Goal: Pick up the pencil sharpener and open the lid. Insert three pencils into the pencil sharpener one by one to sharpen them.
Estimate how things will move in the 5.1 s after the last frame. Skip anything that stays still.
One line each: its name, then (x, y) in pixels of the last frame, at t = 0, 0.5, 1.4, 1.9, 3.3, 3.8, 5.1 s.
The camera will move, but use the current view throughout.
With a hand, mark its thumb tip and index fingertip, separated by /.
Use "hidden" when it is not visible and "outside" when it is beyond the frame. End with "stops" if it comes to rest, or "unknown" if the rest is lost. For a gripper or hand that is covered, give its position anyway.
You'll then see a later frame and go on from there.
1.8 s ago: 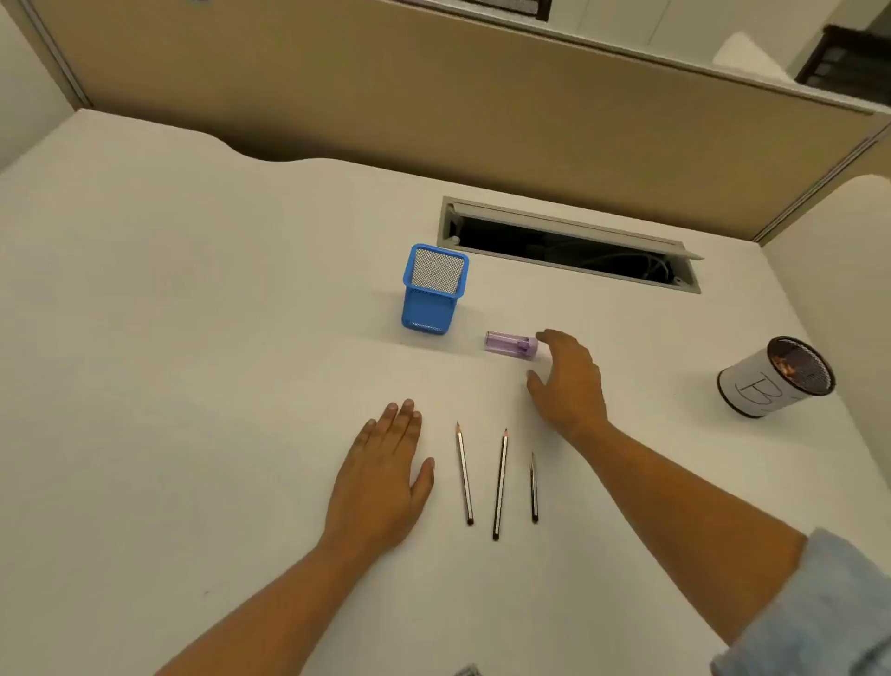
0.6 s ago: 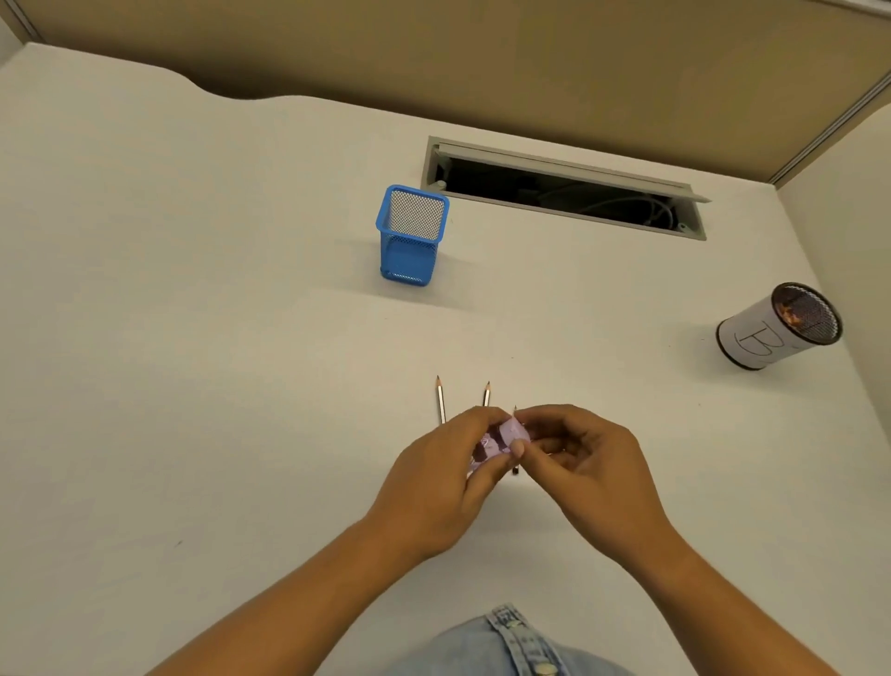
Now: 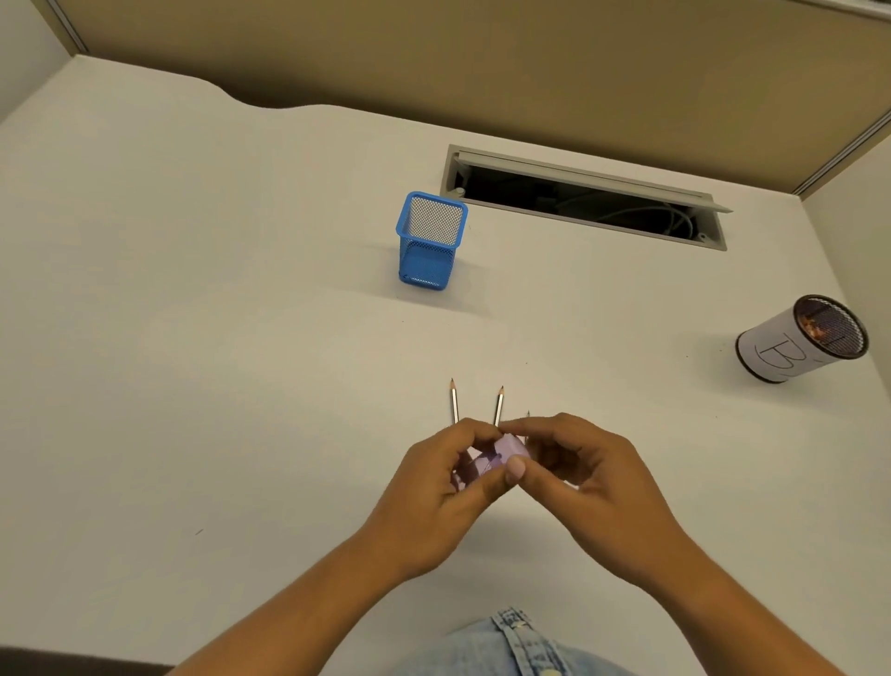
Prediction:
purple pencil sharpener: (491, 459) (482, 466) (449, 457) (449, 459) (466, 457) (478, 478) (478, 468)
short striped pencil: (529, 415) (529, 415) (529, 415) (544, 429) (556, 454) hidden (580, 464)
left hand: (524, 459)/(519, 442) (515, 480)/(504, 445) (478, 461)/(469, 432) (481, 464)/(481, 428) (502, 477)/(506, 433) (519, 496)/(510, 459) (522, 491)/(506, 466)
right hand: (511, 455)/(498, 432) (505, 470)/(496, 447) (524, 452)/(542, 437) (549, 443)/(539, 433) (540, 455)/(536, 455) (534, 442)/(539, 498) (535, 469)/(532, 472)

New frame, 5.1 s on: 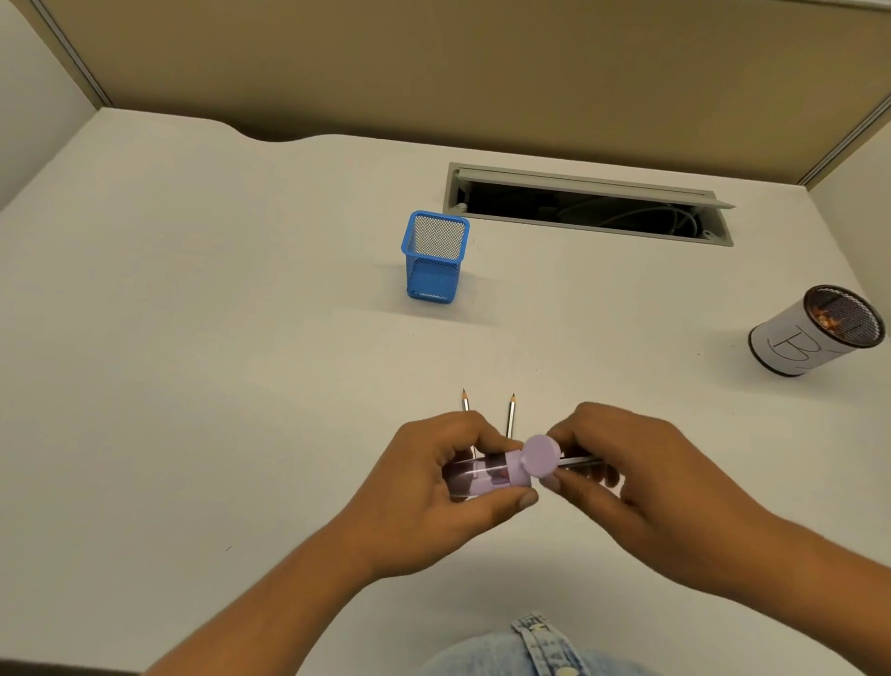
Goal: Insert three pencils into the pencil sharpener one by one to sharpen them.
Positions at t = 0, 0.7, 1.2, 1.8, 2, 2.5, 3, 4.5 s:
purple pencil sharpener: (489, 474) (486, 493) (519, 527) (475, 492) (439, 454) (431, 471) (432, 467) (443, 481)
short striped pencil: (574, 461) (573, 485) (555, 483) (535, 481) (549, 430) (549, 403) (548, 412) (545, 411)
long striped pencil: (511, 418) (511, 418) (511, 418) (511, 418) (511, 418) (511, 418) (511, 418) (539, 472)
left hand: (532, 494)/(515, 470) (525, 513)/(506, 487) (528, 526)/(527, 493) (501, 499)/(490, 465) (474, 463)/(465, 434) (476, 479)/(463, 450) (474, 472)/(463, 445) (482, 493)/(480, 460)
right hand: (544, 472)/(541, 475) (535, 487)/(542, 501) (529, 503)/(576, 562) (537, 468)/(563, 529) (557, 432)/(545, 454) (547, 418)/(545, 411) (545, 401)/(559, 408) (580, 477)/(552, 466)

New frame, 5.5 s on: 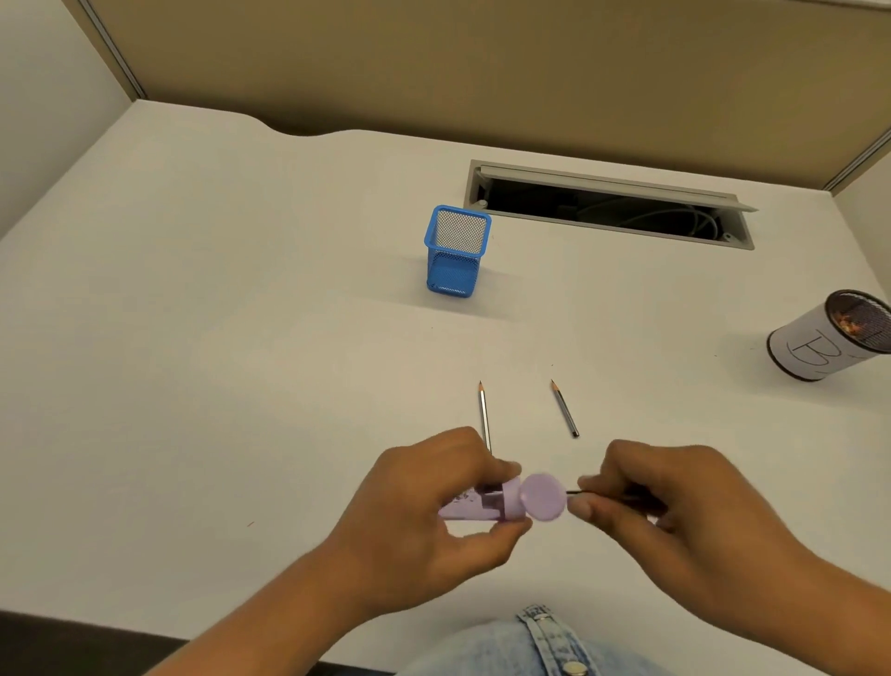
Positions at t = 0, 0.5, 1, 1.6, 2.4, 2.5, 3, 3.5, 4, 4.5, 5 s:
purple pencil sharpener: (484, 502) (502, 513) (498, 503) (508, 505) (447, 453) (449, 454) (452, 458) (454, 456) (458, 463) (456, 463) (445, 466)
long striped pencil: (585, 493) (581, 495) (575, 490) (593, 487) (548, 417) (542, 415) (540, 407) (542, 413) (545, 423) stops
left hand: (525, 513)/(516, 484) (554, 522)/(530, 523) (548, 516)/(522, 510) (548, 523)/(536, 508) (486, 454)/(472, 450) (487, 456)/(472, 450) (490, 457)/(474, 449) (495, 456)/(478, 445) (498, 463)/(478, 450) (498, 463)/(480, 449) (486, 466)/(469, 452)
right hand: (569, 492)/(608, 522) (580, 512)/(628, 518) (571, 496)/(617, 506) (557, 511)/(620, 521) (556, 435)/(557, 442) (551, 434)/(552, 437) (538, 417)/(542, 420) (536, 417)/(544, 420) (534, 421)/(547, 423) (538, 402)/(552, 402) (485, 425)/(492, 413)

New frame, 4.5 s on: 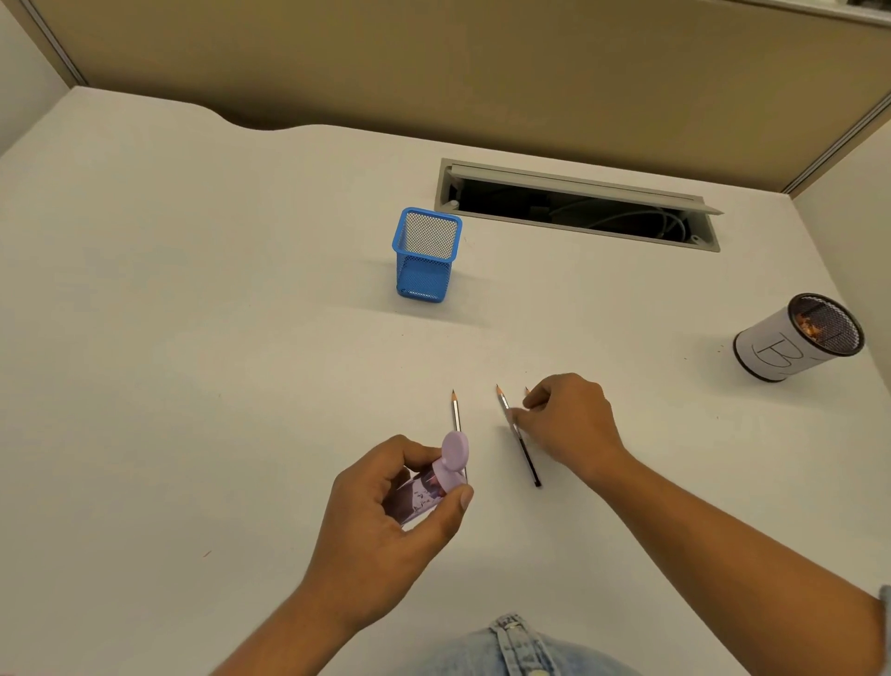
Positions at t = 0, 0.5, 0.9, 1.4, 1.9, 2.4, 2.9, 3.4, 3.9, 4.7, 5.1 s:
purple pencil sharpener: (425, 491) (413, 494) (397, 491) (407, 496) (436, 534) (467, 579) (461, 582) (469, 564) (442, 522) (430, 495) (427, 497)
medium striped pencil: (457, 418) (453, 428) (392, 467) (454, 580) (495, 651) (560, 661) (563, 624) (578, 585) (536, 522) (488, 420) (485, 418)
left hand: (469, 489)/(450, 473) (456, 493)/(439, 477) (443, 484)/(427, 473) (453, 489)/(437, 481) (482, 544)/(462, 537) (513, 601)/(494, 586) (513, 605)/(495, 591) (498, 567)/(489, 544) (481, 540)/(462, 512) (462, 492)/(455, 490) (458, 490)/(450, 489)
right hand: (512, 411)/(526, 411) (458, 437)/(465, 424) (508, 431)/(491, 425) (529, 464)/(511, 455) (529, 513)/(538, 500) (541, 587)/(588, 577) (532, 592)/(552, 581) (519, 553)/(557, 575) (538, 489)/(553, 552) (499, 428)/(497, 430) (491, 424)/(497, 423)

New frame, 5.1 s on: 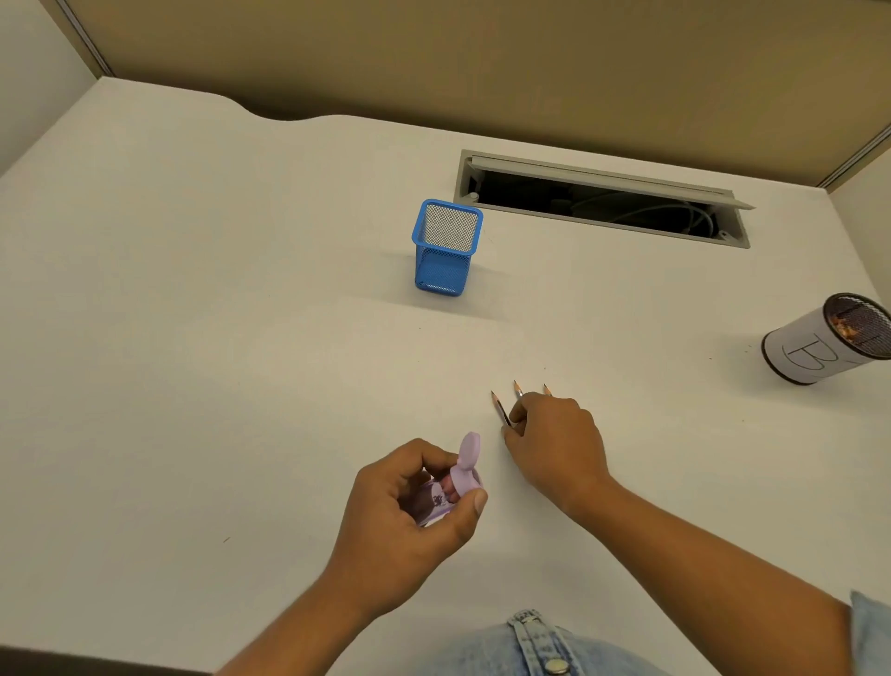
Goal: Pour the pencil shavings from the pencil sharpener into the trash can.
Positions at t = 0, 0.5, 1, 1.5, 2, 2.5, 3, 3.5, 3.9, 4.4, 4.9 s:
purple pencil sharpener: (445, 492) (446, 489) (461, 500) (503, 497) (530, 497) (652, 464) (832, 448) (845, 381) (852, 341) (859, 304) (867, 301)
left hand: (477, 487)/(469, 486) (485, 484)/(472, 470) (504, 502)/(496, 487) (521, 512)/(496, 512) (497, 432)/(529, 457) (702, 551)/(672, 446) (821, 449)/(847, 468) (850, 384)/(878, 401) outside (864, 314)/(870, 295) (862, 319)/(882, 291)
right hand: (509, 420)/(514, 420) (502, 402)/(513, 417) (506, 437)/(492, 444) (522, 495)/(499, 458) (564, 514)/(566, 477) (678, 463)/(672, 439) (809, 415)/(821, 439) outside outside outside/(890, 291) outside/(890, 294)

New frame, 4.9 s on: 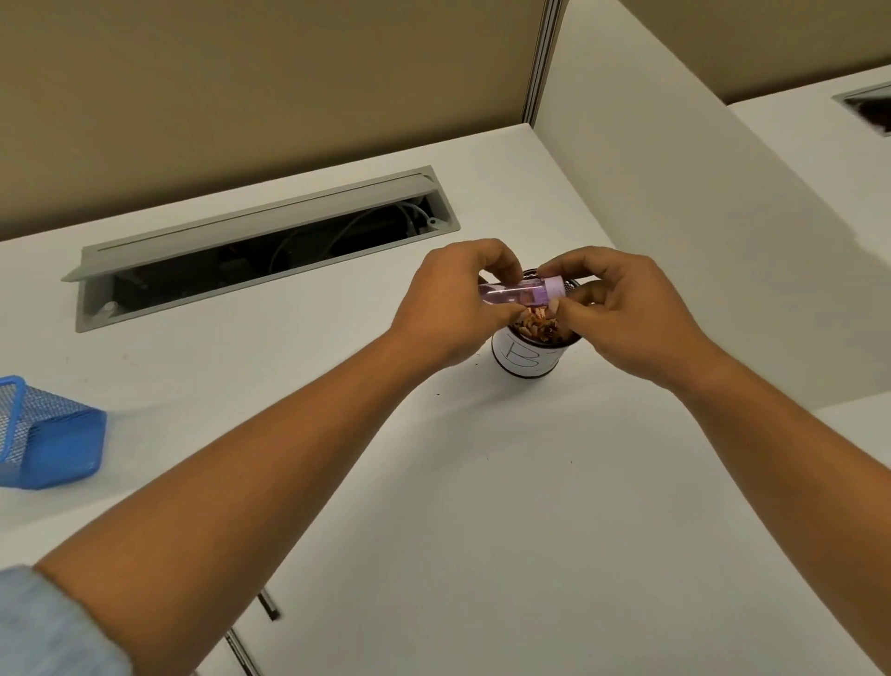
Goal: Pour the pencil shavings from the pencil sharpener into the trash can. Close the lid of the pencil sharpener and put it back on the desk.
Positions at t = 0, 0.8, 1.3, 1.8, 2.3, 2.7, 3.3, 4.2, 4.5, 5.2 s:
purple pencil sharpener: (519, 291) (521, 287) (519, 296) (507, 304) (406, 481) outside outside outside outside outside
left hand: (526, 312)/(522, 279) (523, 306)/(538, 278) (525, 316)/(534, 287) (513, 318)/(509, 285) (416, 500)/(402, 463) outside unknown
right hand: (553, 300)/(536, 275) (568, 284)/(556, 272) (568, 295)/(556, 284) (574, 295)/(582, 271) (479, 478)/(446, 441) outside outside outside outside outside

